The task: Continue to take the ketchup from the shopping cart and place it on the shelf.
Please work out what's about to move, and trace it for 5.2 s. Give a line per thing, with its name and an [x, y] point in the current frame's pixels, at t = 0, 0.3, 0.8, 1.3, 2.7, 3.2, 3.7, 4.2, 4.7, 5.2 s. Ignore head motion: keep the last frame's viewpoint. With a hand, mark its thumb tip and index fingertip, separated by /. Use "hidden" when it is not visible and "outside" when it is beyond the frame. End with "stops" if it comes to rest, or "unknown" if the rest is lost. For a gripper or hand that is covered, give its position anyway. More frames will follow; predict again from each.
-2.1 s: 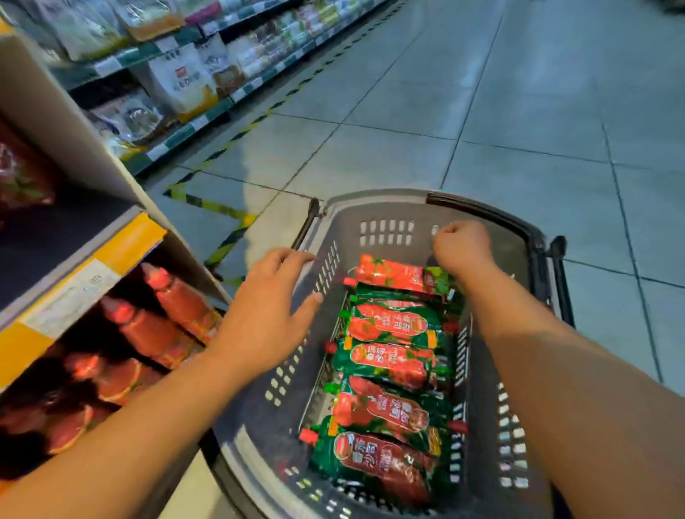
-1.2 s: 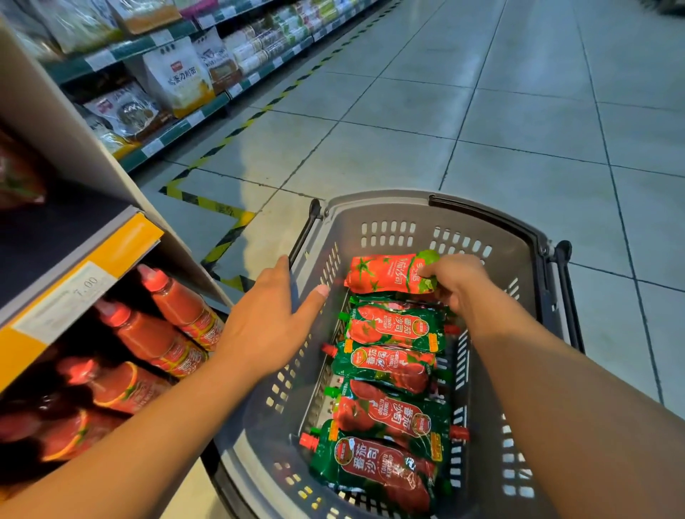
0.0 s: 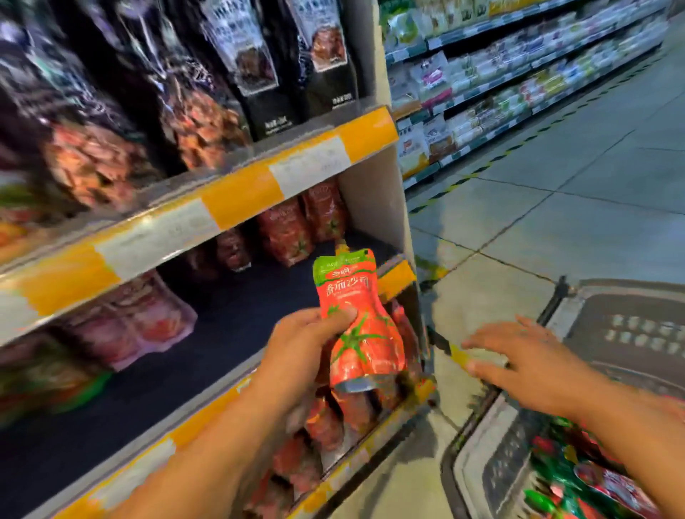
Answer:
red ketchup pouch with green top: [355, 319] [319, 268] [318, 218] stops
green ketchup pouch with red cap: [610, 494] [610, 494] [610, 494] [610, 494] [610, 494] [610, 494] [610, 494] [610, 494] [610, 494] outside
left hand: [356, 316]/[363, 323] [324, 269]/[321, 268] [332, 219]/[305, 207] [328, 231]/[313, 220] [577, 376]/[524, 321] [583, 400]/[522, 339] [583, 398]/[523, 338] [565, 429]/[589, 438] outside outside
right hand: [462, 361]/[459, 351] [473, 364]/[460, 362] [476, 360]/[460, 361] [471, 359]/[463, 361] [610, 336]/[592, 321] outside outside outside outside [682, 508]/outside

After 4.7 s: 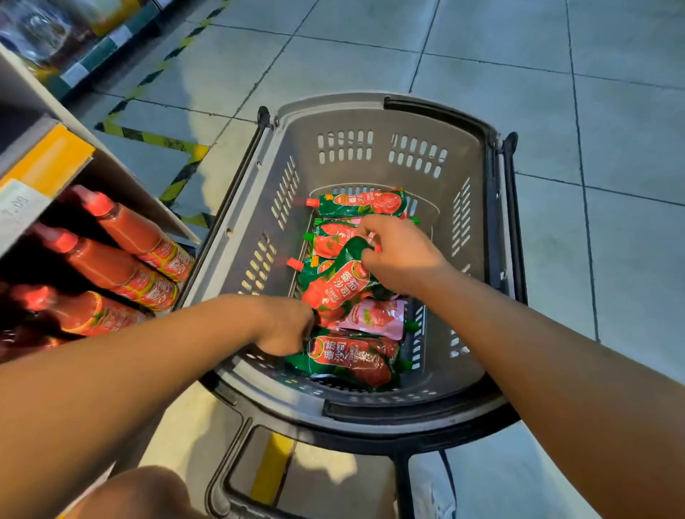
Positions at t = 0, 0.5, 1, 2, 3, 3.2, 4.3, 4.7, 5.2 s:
green ketchup pouch with red cap: [348, 357] [351, 354] [347, 332] [319, 271] [243, 258] [203, 247] outside outside outside
green ketchup pouch with red cap: [342, 280] [356, 279] [352, 280] [381, 238] [320, 258] [289, 233] outside [11, 318] [28, 298]
left hand: [296, 340]/[298, 343] [314, 357]/[318, 334] [322, 315]/[323, 293] [311, 206]/[318, 220] [238, 203]/[229, 202] [178, 188]/[181, 176] outside outside outside
right hand: [372, 251]/[362, 246] [355, 260]/[365, 245] [362, 282]/[368, 270] [379, 213]/[382, 220] [285, 236]/[307, 213] [262, 213]/[272, 196] outside outside outside

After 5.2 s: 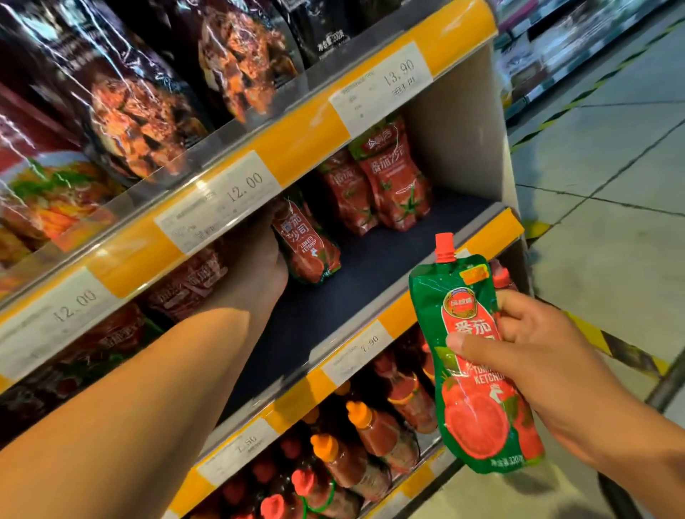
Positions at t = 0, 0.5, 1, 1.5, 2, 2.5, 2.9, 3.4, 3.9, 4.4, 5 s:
green ketchup pouch with red cap: [303, 238] [301, 231] [314, 212] [314, 212] [318, 219] stops
green ketchup pouch with red cap: [474, 362] [472, 354] [464, 348] [470, 342] [461, 317] [405, 319] [288, 285] [288, 256] [290, 245] [285, 243] [279, 240]
left hand: [284, 201]/[281, 199] [322, 248]/[299, 239] [328, 225]/[304, 216] [325, 229]/[301, 218] [396, 304]/[388, 263] [417, 345]/[400, 300] [304, 284]/[294, 294] [292, 249]/[258, 249] [277, 247]/[257, 246] unknown
right hand: [450, 344]/[452, 311] [449, 336]/[453, 304] [443, 332]/[447, 301] [449, 325]/[452, 291] [432, 300]/[446, 271] [397, 274]/[417, 279] [425, 298]/[417, 236] [423, 335]/[396, 260] [429, 336]/[396, 262] [427, 335]/[396, 262] [423, 336]/[395, 262]

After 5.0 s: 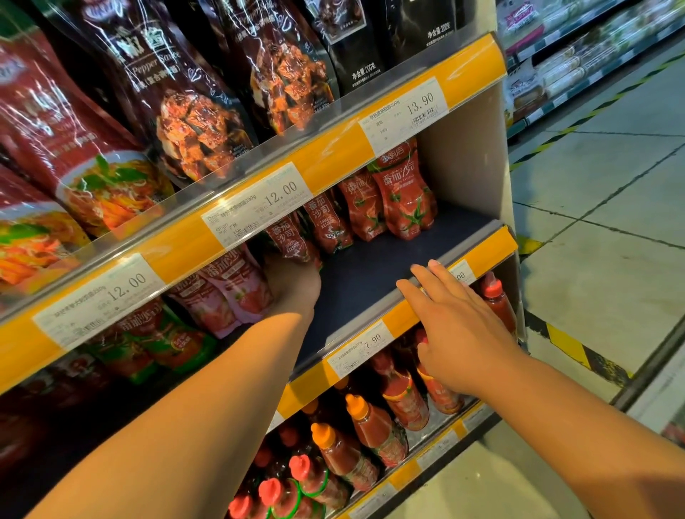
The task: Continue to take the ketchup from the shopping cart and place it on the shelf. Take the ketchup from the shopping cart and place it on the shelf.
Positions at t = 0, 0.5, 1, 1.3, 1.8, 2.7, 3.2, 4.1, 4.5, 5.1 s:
left hand: [298, 266]/[279, 260] [339, 280]/[324, 247] outside outside/[655, 346] outside/[664, 347] outside outside outside outside outside
right hand: [422, 336]/[401, 268] [427, 336]/[407, 267] outside outside outside outside outside outside outside outside

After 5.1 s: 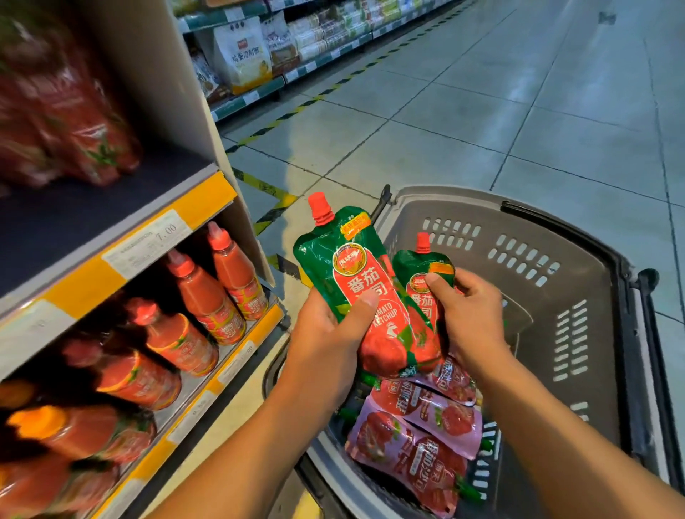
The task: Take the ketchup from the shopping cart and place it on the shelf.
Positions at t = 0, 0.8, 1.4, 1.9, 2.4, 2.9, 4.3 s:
green ketchup pouch with red cap: [367, 291] [3, 316] outside outside outside outside outside
green ketchup pouch with red cap: [426, 294] [112, 252] [97, 276] [124, 272] [121, 266] [123, 275] outside
left hand: [374, 293]/[373, 279] [3, 313]/outside outside outside outside outside outside
right hand: [429, 274]/[425, 270] [119, 202]/[110, 200] [81, 213]/[72, 208] [105, 202]/[94, 195] [105, 190]/[97, 180] [102, 206]/[94, 199] [73, 310]/[50, 213]

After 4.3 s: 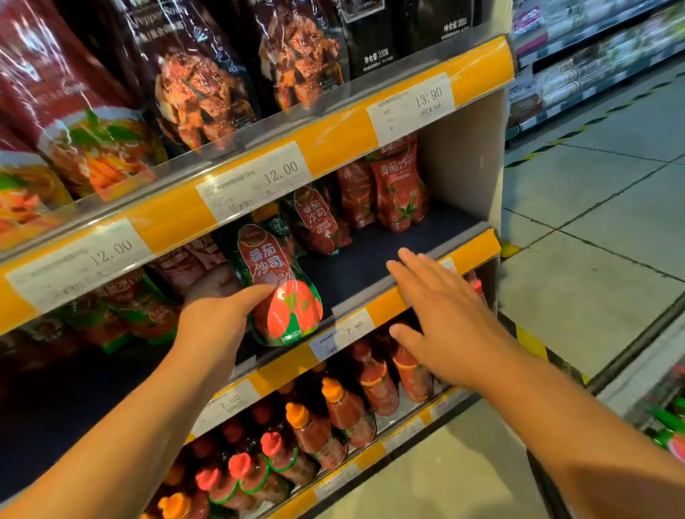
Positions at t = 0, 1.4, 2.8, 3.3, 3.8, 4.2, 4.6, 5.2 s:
green ketchup pouch with red cap: [272, 280] [284, 237] [329, 263] stops
left hand: [275, 279]/[265, 269] [284, 235]/[251, 226] [681, 387]/[604, 311] outside/[624, 332] outside/[636, 348] outside/[633, 346] outside/[638, 328] outside/[647, 308]
right hand: [390, 323]/[391, 254] [403, 335]/[386, 263] outside outside outside outside outside [681, 319]/[661, 319]

